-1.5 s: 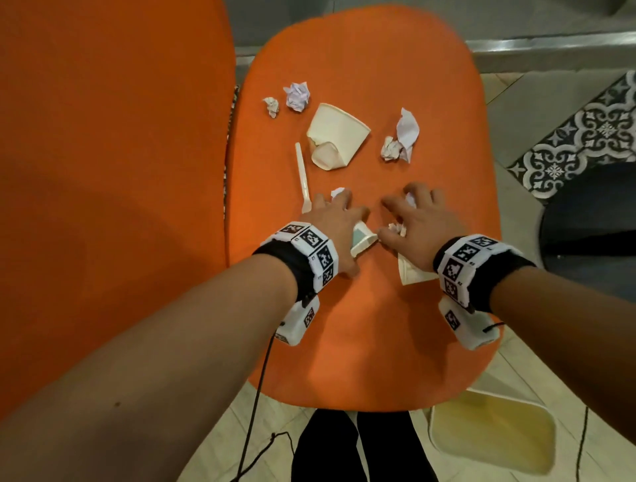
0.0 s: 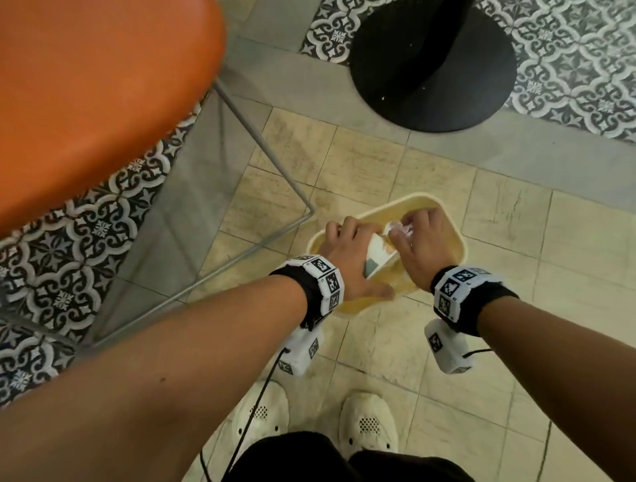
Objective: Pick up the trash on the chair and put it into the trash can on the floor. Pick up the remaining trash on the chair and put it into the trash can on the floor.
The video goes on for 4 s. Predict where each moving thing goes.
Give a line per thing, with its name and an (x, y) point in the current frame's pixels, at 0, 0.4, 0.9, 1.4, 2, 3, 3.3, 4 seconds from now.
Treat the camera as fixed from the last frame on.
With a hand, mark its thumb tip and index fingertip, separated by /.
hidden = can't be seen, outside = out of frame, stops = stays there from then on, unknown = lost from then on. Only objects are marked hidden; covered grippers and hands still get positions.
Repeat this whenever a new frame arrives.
crushed cream paper cup: outside outside outside outside outside outside outside (380, 237)
crushed printed paper cup: (378, 255) (347, 277) hidden hidden hidden hidden hidden hidden
lavender crumpled paper ball: outside outside outside outside outside outside outside (380, 178)
long crumpled paper piece: outside outside outside outside outside outside outside (409, 224)
left hand: (394, 292)/(377, 231) (352, 234)/(363, 209) outside outside outside outside outside (388, 189)/(362, 169)
right hand: (392, 229)/(403, 226) (404, 224)/(395, 204) outside outside outside outside outside (395, 229)/(395, 223)

